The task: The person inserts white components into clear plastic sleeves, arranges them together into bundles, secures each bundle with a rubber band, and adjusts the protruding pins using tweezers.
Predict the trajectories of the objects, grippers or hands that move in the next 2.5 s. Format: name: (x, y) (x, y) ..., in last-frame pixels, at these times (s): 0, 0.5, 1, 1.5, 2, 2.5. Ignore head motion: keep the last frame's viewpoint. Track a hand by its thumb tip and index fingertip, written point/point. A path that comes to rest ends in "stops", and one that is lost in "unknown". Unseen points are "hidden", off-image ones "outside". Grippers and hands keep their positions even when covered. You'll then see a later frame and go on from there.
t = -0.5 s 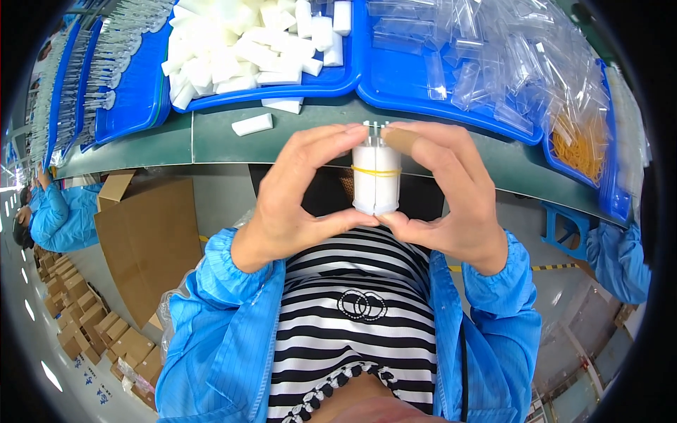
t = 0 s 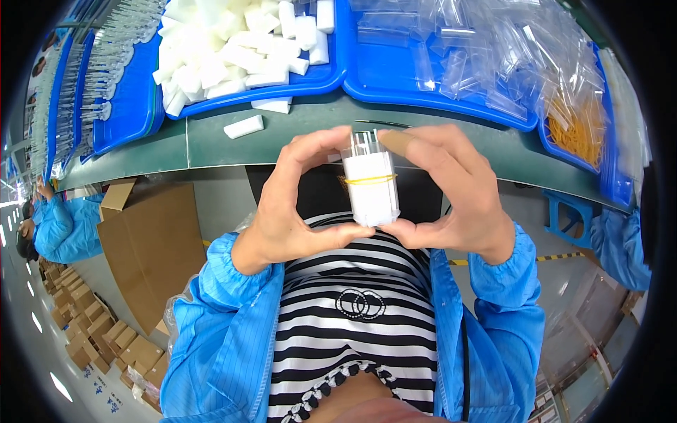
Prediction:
left hand: (367, 232)/(342, 137) (362, 226)/(324, 134) (362, 215)/(335, 143) (363, 227)/(337, 152) (362, 211)/(347, 148) (361, 225)/(334, 150)
right hand: (393, 212)/(396, 144) (381, 217)/(395, 140) (385, 207)/(372, 140) (385, 224)/(384, 146) (393, 209)/(389, 154) (388, 219)/(390, 139)

